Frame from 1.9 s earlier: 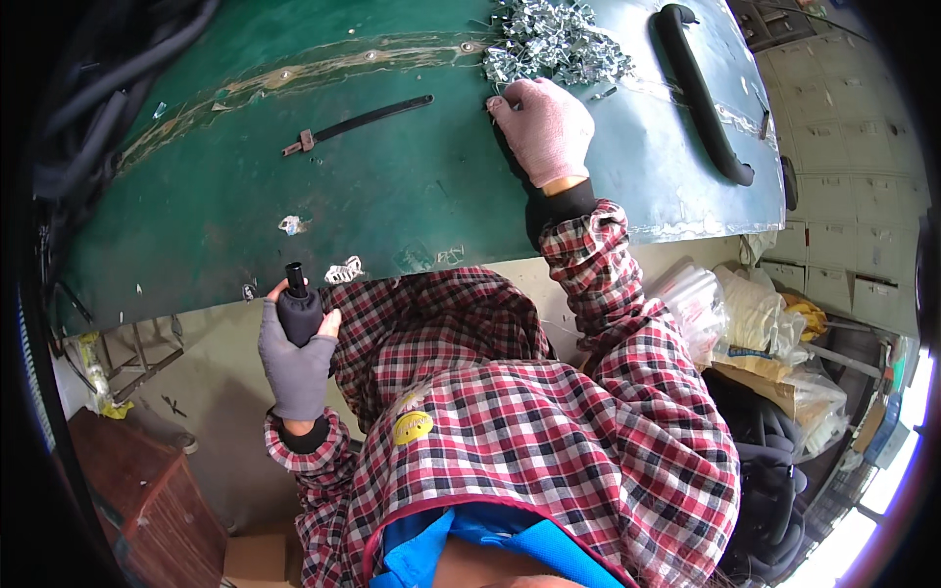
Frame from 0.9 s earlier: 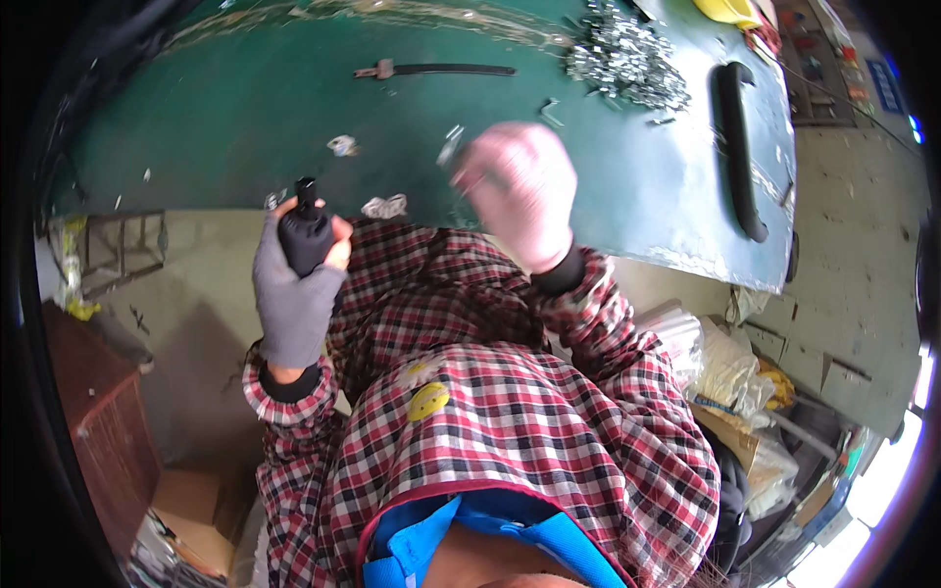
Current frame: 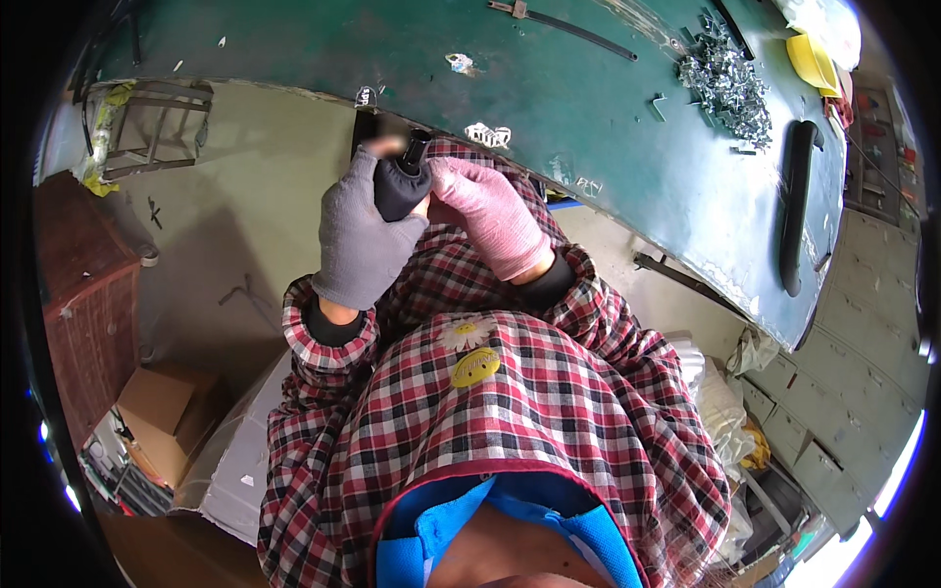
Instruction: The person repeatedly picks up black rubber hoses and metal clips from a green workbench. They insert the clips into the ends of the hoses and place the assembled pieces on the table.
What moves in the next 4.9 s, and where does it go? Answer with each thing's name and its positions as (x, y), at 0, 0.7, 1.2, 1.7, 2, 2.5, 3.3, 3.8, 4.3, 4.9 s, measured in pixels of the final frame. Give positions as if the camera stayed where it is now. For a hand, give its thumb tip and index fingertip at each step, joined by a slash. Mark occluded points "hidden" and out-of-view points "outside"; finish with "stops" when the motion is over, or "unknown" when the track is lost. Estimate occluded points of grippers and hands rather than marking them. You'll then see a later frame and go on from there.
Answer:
black foam-covered curved hose: (397, 184) (408, 186) (425, 193) (428, 185) (428, 170) (411, 153) (414, 156) (420, 143) (419, 171) (430, 183)
thin black-handled metal insertion tool: (566, 26) (566, 26) (566, 26) (566, 26) (566, 26) (548, 75) (563, 115) (544, 100) (515, 109) (496, 125)
small silver metal clip: (416, 150) (442, 130) (456, 135) (455, 137) (467, 120) (445, 106) (447, 113) (446, 105) (447, 119) hidden
left hand: (425, 195)/(401, 144) (442, 193)/(415, 140) (443, 195)/(427, 142) (450, 186)/(440, 130) (449, 170)/(439, 110) (437, 156)/(427, 105) (431, 159)/(429, 110) (430, 149)/(430, 101) (429, 166)/(430, 115) (428, 182)/(442, 125)
right hand: (434, 167)/(407, 175) (465, 117)/(429, 121) (483, 103)/(435, 128) (477, 118)/(430, 116) (490, 96)/(479, 87) (558, 71)/(558, 65) (577, 123)/(577, 112) (545, 114)/(534, 107) (497, 108)/(516, 115) (495, 135)/(511, 129)

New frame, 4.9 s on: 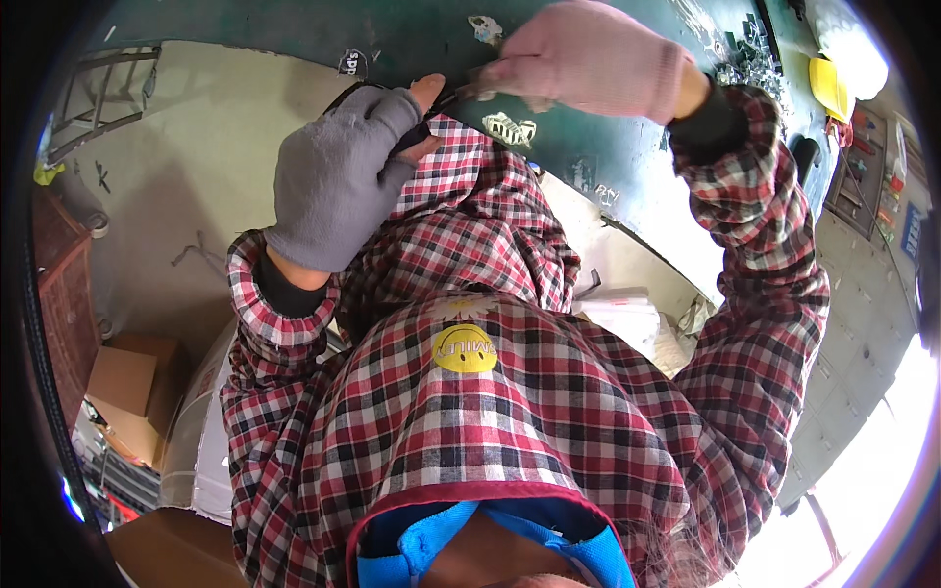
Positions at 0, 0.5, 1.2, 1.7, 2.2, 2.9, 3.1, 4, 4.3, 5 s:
black foam-covered curved hose: (407, 135) (406, 125) (281, 307) (735, 93) (770, 183) stops
black foam-covered curved hose: hidden hidden hidden hidden hidden outside (256, 170) (315, 173) (298, 171) (329, 168)
thin black-handled metal insertion tool: (500, 79) (493, 69) outside stops
small silver metal clip: (680, 87) (680, 87) (680, 87) (680, 87) (680, 87) (680, 87) (680, 87) (624, 79) (430, 124) hidden
right hand: (504, 93)/(517, 86) (486, 71)/(526, 92) (381, 227)/(400, 137) (709, 208)/(743, 200) unknown

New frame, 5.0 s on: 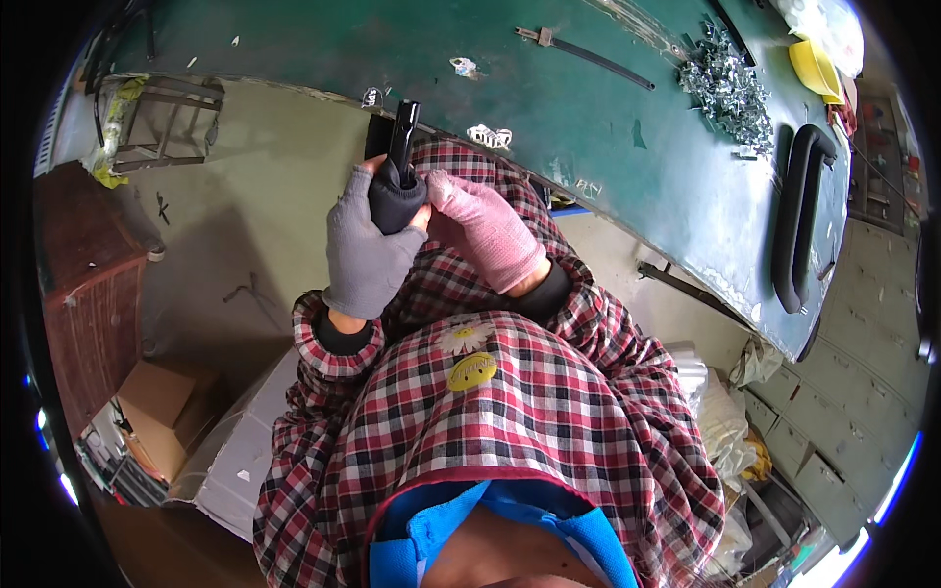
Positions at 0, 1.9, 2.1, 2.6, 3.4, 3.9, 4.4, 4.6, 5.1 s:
black foam-covered curved hose: (394, 198) (429, 216) (422, 205) (395, 177) (392, 170) (392, 187) (396, 216) (399, 213) (403, 210)
thin black-handled metal insertion tool: (588, 54) (588, 54) (588, 54) (581, 88) (597, 98) (517, 92) (526, 108) (521, 107) (511, 111)
small silver metal clip: hidden hidden hidden (448, 108) (455, 105) (459, 115) (470, 141) (472, 142) hidden
left hand: (426, 207)/(397, 162) (453, 212)/(432, 149) (439, 197)/(422, 138) (419, 187)/(420, 123) (417, 185)/(424, 119) (414, 202)/(427, 127) (419, 229)/(442, 150) (422, 228)/(443, 146) (416, 222)/(441, 145)
right hand: (436, 176)/(404, 188) (489, 111)/(472, 120) (503, 98)/(447, 88) (594, 90)/(587, 77) (583, 111)/(578, 103) (516, 102)/(527, 109) (529, 124)/(546, 127) (521, 120)/(549, 130) (532, 133)/(519, 129)

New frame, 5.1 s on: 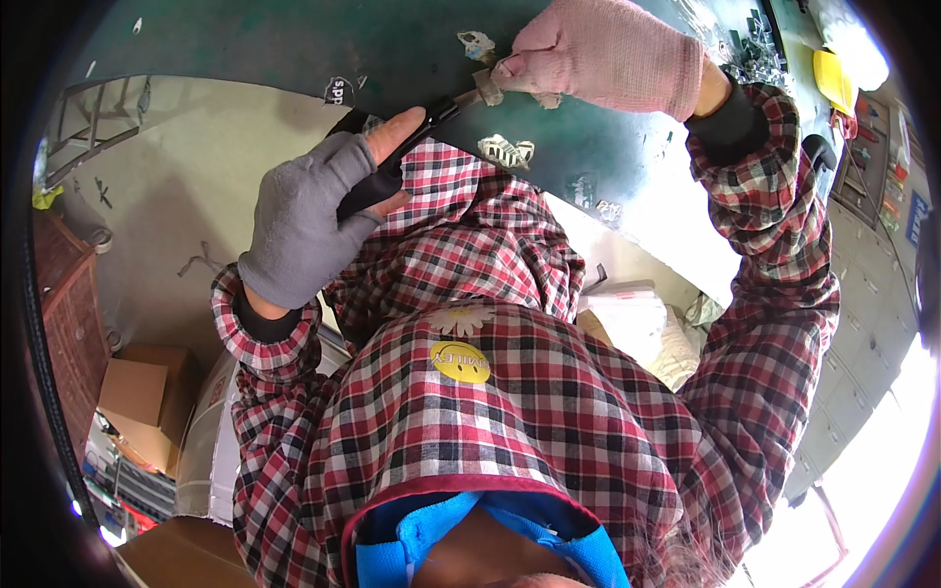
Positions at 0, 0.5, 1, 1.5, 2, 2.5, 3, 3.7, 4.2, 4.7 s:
black foam-covered curved hose: (370, 187) (371, 181) (232, 265) (281, 263) (341, 186) (316, 204) (318, 186) (339, 189) stops
thin black-handled metal insertion tool: (518, 76) (502, 75) outside (578, 3) stops
small silver metal clip: hidden hidden hidden hidden hidden hidden hidden (658, 68) (643, 76) (626, 90)
left hand: (384, 194)/(417, 108) (391, 185)/(423, 103) (217, 278)/(178, 178) (141, 253)/(123, 248) (371, 195)/(345, 140) (343, 206)/(313, 157) (346, 189)/(316, 140) (369, 196)/(339, 144) (363, 190)/(335, 143) (371, 195)/(340, 148)
right hand: (530, 94)/(512, 86) (508, 89)/(524, 89) (596, 0)/outside (407, 220)/(350, 180) (569, 275)/(558, 264) (691, 42)/(690, 36) (682, 41)/(681, 34) (665, 77)/(669, 64) (673, 75)/(680, 54) (633, 88)/(636, 87)

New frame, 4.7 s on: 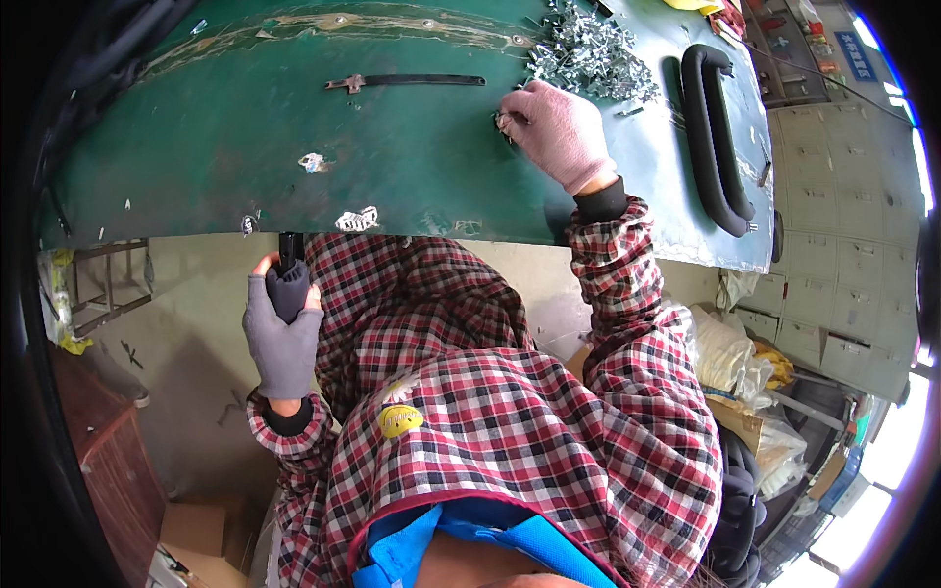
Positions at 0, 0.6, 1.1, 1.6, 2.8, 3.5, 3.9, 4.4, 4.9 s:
black foam-covered curved hose: (288, 288) (282, 290) (283, 299) (284, 297) (308, 270) (309, 276) (298, 282) (285, 283) (268, 280)
thin black-handled metal insertion tool: (404, 79) (404, 79) (404, 79) (404, 79) (404, 79) (417, 106) (406, 109) stops
small silver metal clip: (501, 123) (311, 255) (313, 258) (314, 260) hidden hidden hidden hidden hidden
small silver metal clip: hidden hidden hidden hidden hidden hidden (538, 116) (356, 214) (281, 250)
left hand: (313, 290)/(281, 257) (301, 278)/(260, 249) (309, 294)/(268, 256) (314, 288)/(273, 257) (323, 263)/(293, 215) (324, 274)/(298, 225) (316, 280)/(289, 234) (301, 283)/(287, 253) (293, 272)/(261, 249)
right hand: (507, 119)/(511, 117) (311, 262)/(308, 258) (301, 274)/(292, 272) (321, 251)/(308, 257) (358, 186)/(329, 174) (417, 119)/(422, 103) (540, 113)/(553, 111) (377, 248)/(375, 232) (305, 279)/(295, 268)

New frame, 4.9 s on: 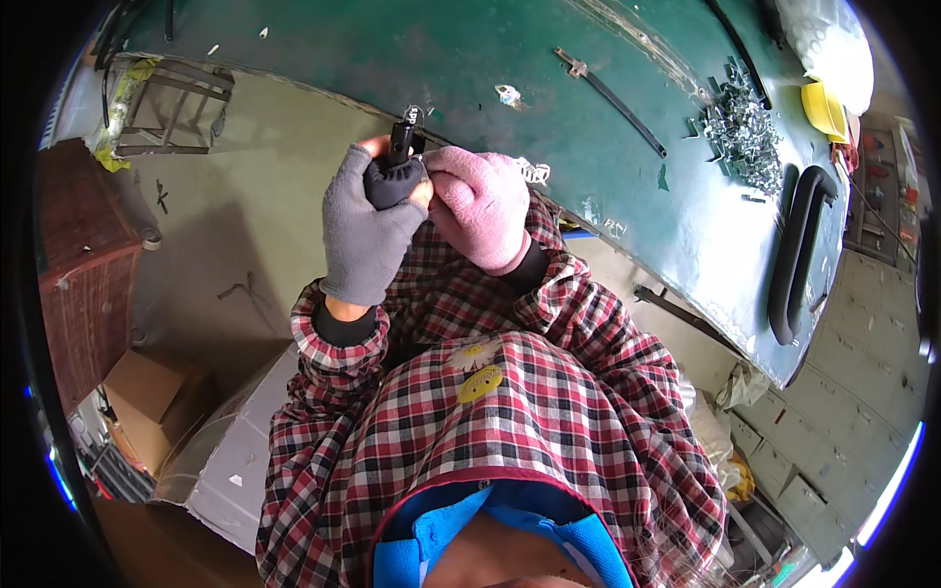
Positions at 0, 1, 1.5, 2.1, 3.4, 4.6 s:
black foam-covered curved hose: (393, 179) (414, 201) (451, 210) (467, 196) (437, 195) (444, 195)
thin black-handled metal insertion tool: (612, 100) (612, 100) (612, 100) (612, 100) (529, 143) (519, 151)
small silver metal clip: (419, 159) (514, 167) (477, 162) (498, 149) (471, 153) hidden
left hand: (425, 184)/(400, 147) (443, 207)/(424, 157) (460, 210)/(454, 158) (476, 197)/(485, 138) (451, 202)/(447, 152) (451, 198)/(461, 155)
right hand: (426, 198)/(427, 182) (528, 162)/(499, 142) (501, 145)/(454, 146) (563, 131)/(487, 109) (529, 145)/(532, 137) (507, 151)/(521, 146)

